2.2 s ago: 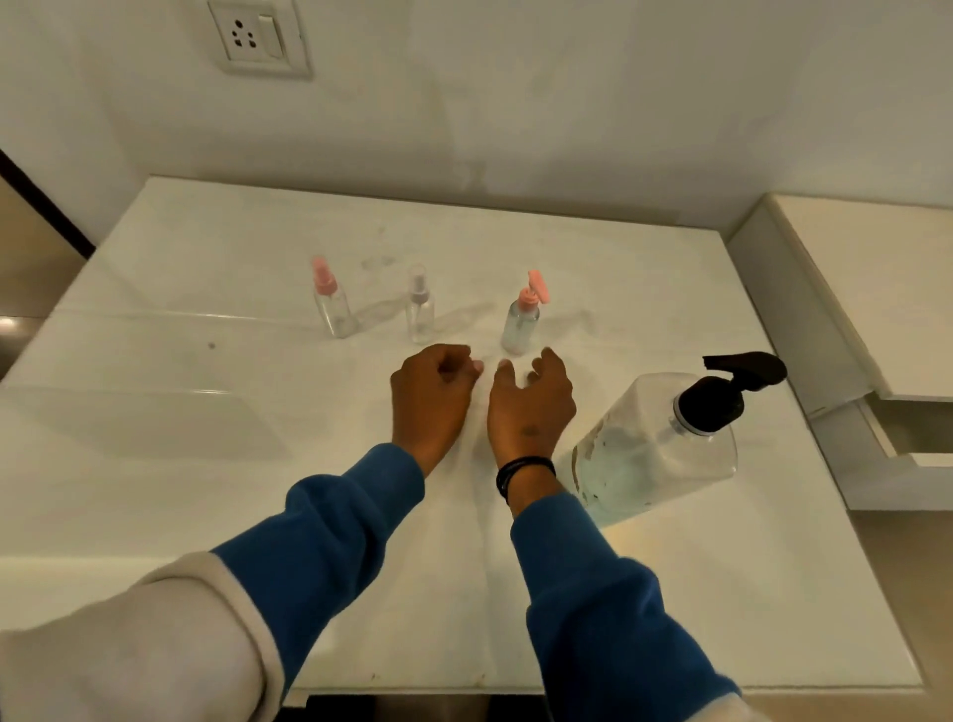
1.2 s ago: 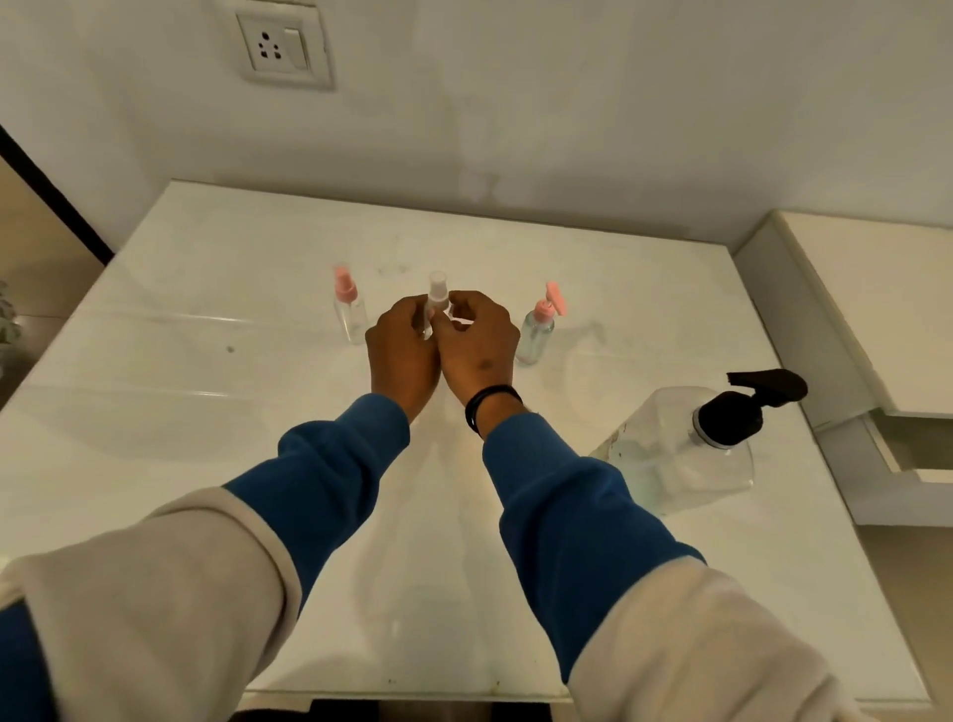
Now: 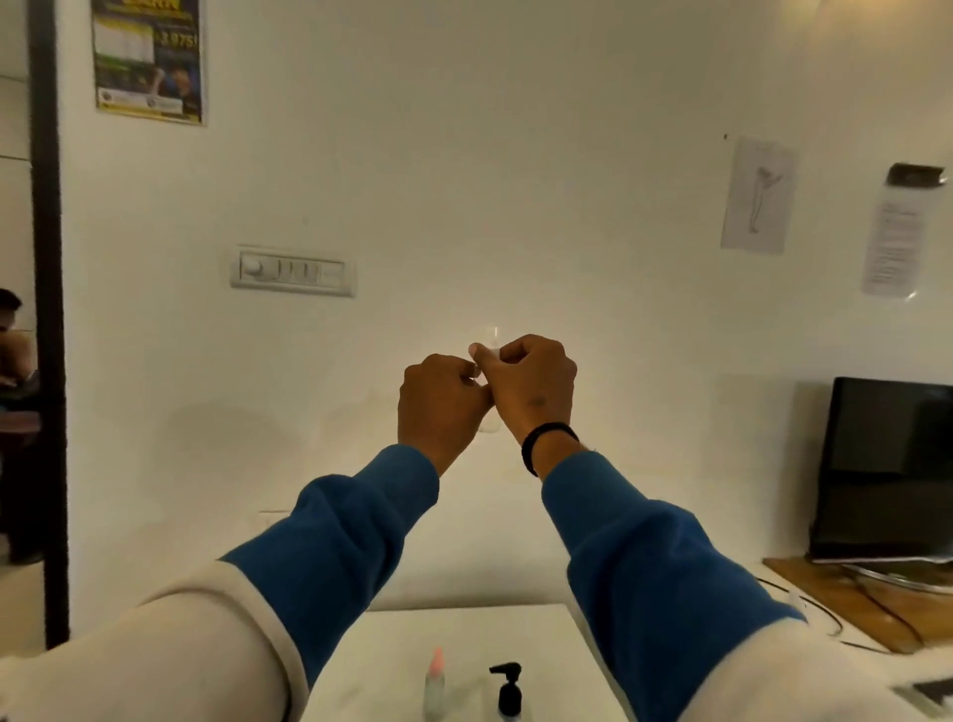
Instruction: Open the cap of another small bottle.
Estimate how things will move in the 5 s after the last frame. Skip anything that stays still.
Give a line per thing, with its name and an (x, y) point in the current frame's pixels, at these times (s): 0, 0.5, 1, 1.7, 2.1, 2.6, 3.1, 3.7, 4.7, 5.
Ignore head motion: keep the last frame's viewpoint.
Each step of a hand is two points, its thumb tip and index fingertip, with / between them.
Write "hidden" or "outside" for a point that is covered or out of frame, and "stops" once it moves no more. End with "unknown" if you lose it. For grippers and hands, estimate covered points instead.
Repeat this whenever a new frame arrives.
small clear plastic bottle: (490, 409) (501, 391) (509, 387) (524, 393) (527, 396) (524, 405) (514, 411) stops
white spray cap with tube: (493, 341) (502, 322) (505, 318) (524, 338) (525, 341) (525, 352) (514, 354) (506, 347) stops
left hand: (486, 379)/(479, 389) (519, 350)/(490, 355) (519, 348)/(502, 367) (550, 366)/(512, 384) (552, 368)/(513, 389) (550, 375)/(513, 392) (537, 383)/(499, 402) stops
right hand: (477, 342)/(495, 364) (484, 321)/(514, 353) (492, 316)/(508, 342) (509, 338)/(517, 338) (515, 338)/(526, 336) (513, 348)/(515, 343) (505, 338)/(512, 340) (487, 347)/(499, 348) (465, 335)/(502, 339) (491, 347)/(493, 342)

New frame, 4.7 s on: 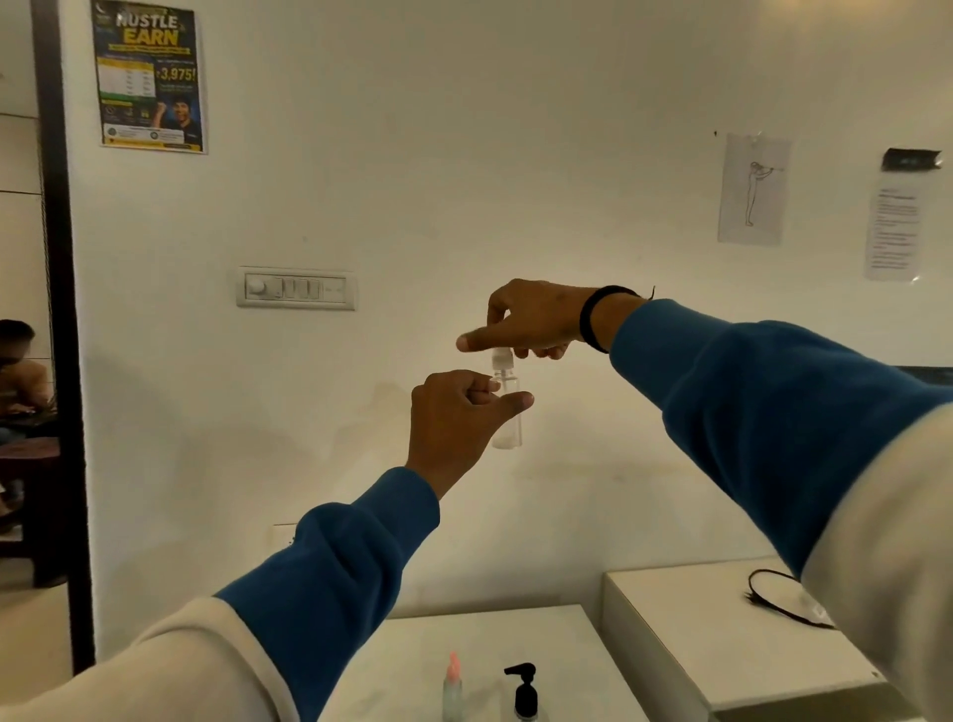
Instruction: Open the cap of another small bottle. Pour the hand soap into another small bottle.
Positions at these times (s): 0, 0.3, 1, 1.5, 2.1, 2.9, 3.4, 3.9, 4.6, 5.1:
small clear plastic bottle: (506, 417) (507, 415) (498, 420) (485, 425) (436, 616) outside outside (468, 693) (488, 702) (492, 699)
white spray cap with tube: (502, 356) (502, 350) (518, 300) (578, 258) (507, 599) outside hidden hidden hidden hidden
left hand: (528, 389)/(496, 404) (527, 385)/(493, 404) (522, 402)/(489, 413) (510, 410)/(478, 410) (459, 630)/(433, 606) outside outside (483, 696)/(463, 669) (503, 708)/(486, 669) (506, 702)/(487, 664)
right hand: (461, 344)/(498, 345) (487, 354)/(489, 349) (489, 315)/(499, 291) (542, 259)/(560, 261) (486, 591)/(509, 592) outside outside (516, 644)/(522, 643) (528, 674)/(533, 663) (526, 666)/(532, 663)

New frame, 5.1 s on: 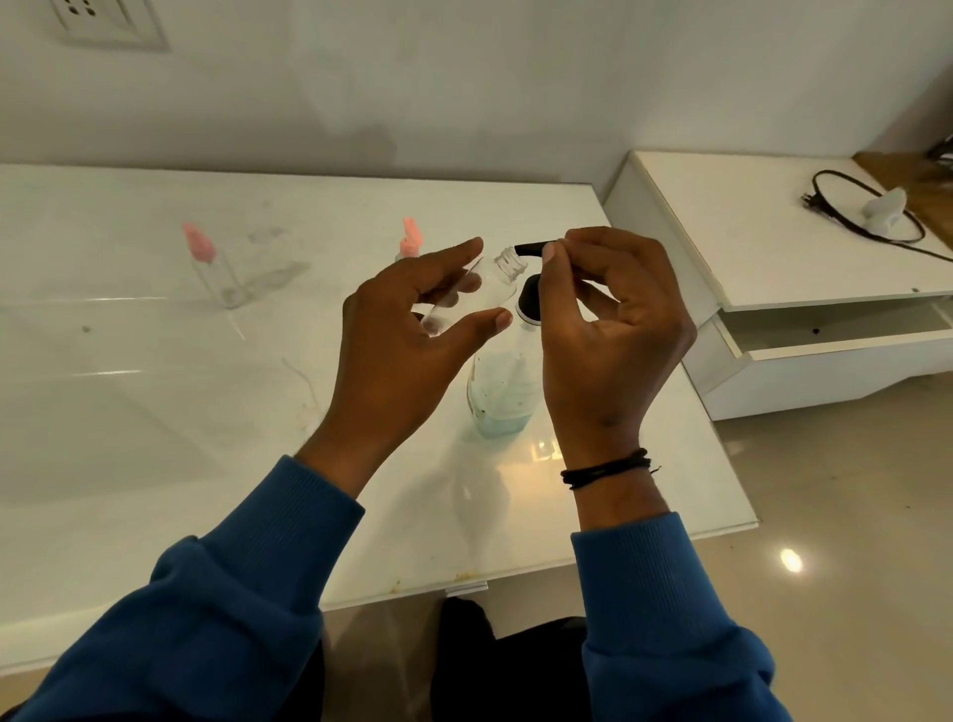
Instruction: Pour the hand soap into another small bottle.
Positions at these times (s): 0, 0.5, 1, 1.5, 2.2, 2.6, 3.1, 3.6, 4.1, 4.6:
small clear plastic bottle: (475, 293) (474, 275) stops
left hand: (504, 301)/(470, 238) (479, 307)/(452, 248) (449, 317)/(424, 261) (448, 315)/(424, 262) (441, 310)/(419, 260) (443, 304)/(423, 256) (433, 283)/(430, 260) (425, 274)/(430, 266) (429, 281)/(432, 260) (439, 298)/(428, 257)
right hand: (558, 247)/(569, 243) (564, 249)/(571, 243) (569, 244)/(558, 252) (570, 234)/(555, 268) (565, 232)/(547, 269) (558, 237)/(549, 268) (569, 230)/(555, 254) (562, 233)/(550, 254) (566, 236)/(554, 257) (567, 227)/(555, 262)

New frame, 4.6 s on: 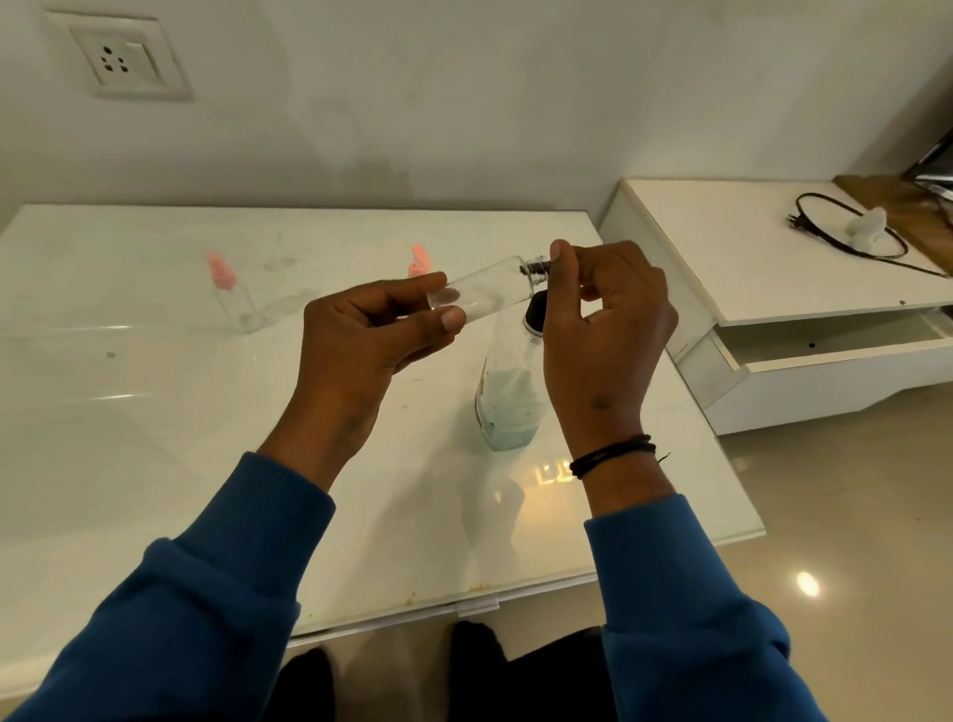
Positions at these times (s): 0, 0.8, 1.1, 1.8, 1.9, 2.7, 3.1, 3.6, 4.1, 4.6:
right hand: (568, 246)/(558, 278) (570, 250)/(559, 270) (568, 248)/(560, 258) (567, 253)/(567, 262) (566, 254)/(564, 264) (562, 257)/(556, 262) (563, 253)/(563, 258) stops

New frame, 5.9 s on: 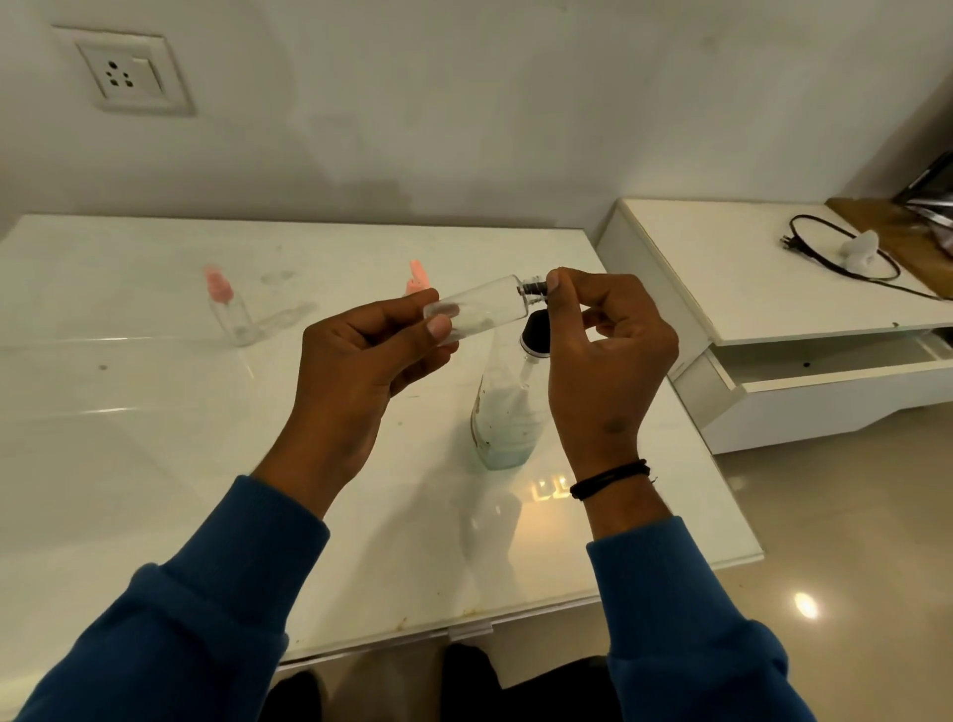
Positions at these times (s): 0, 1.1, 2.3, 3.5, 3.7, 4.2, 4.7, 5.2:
left hand: (437, 322)/(436, 294) (440, 327)/(436, 293) (441, 341)/(431, 302) (444, 343)/(433, 302) (446, 343)/(431, 302) (443, 343)/(428, 299) (444, 340)/(427, 295) (437, 345)/(425, 298)

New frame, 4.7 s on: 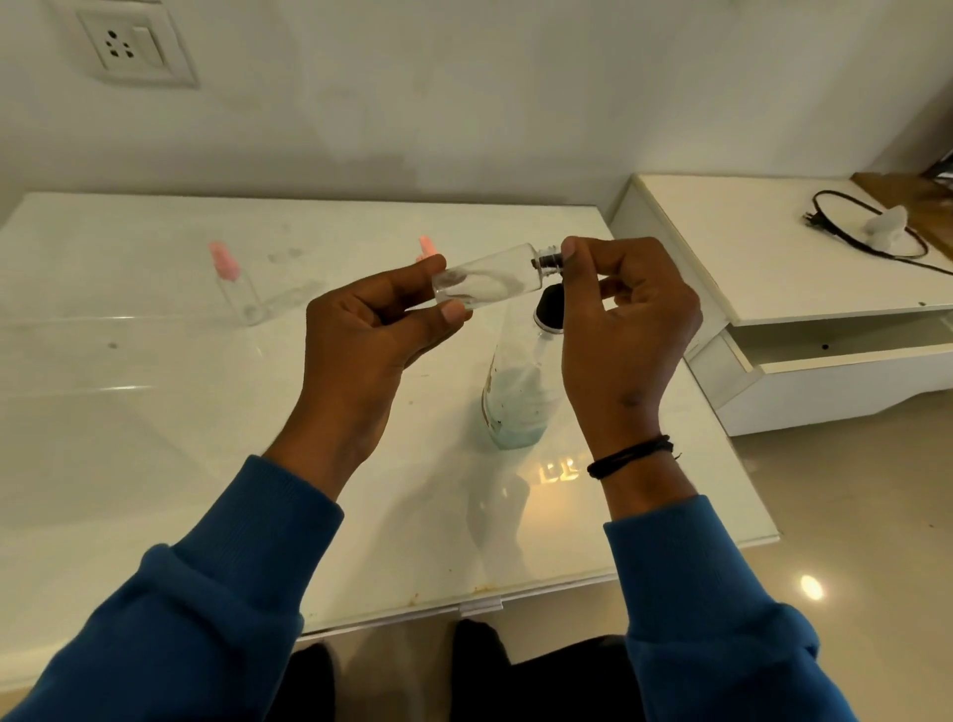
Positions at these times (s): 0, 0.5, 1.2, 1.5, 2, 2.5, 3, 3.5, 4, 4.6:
left hand: (456, 315)/(438, 270) (450, 320)/(437, 272) (455, 317)/(440, 264) (455, 315)/(437, 262) (455, 316)/(439, 266) (452, 314)/(436, 265) (455, 316)/(435, 266) (458, 321)/(443, 277) (463, 333)/(443, 292) (463, 341)/(444, 298)
right hand: (581, 236)/(579, 249) (575, 243)/(573, 257) (580, 249)/(575, 263) (584, 248)/(575, 264) (585, 247)/(579, 267) (581, 242)/(572, 267) (582, 240)/(574, 262) (577, 248)/(572, 275) (581, 242)/(575, 269) (575, 248)/(568, 274)

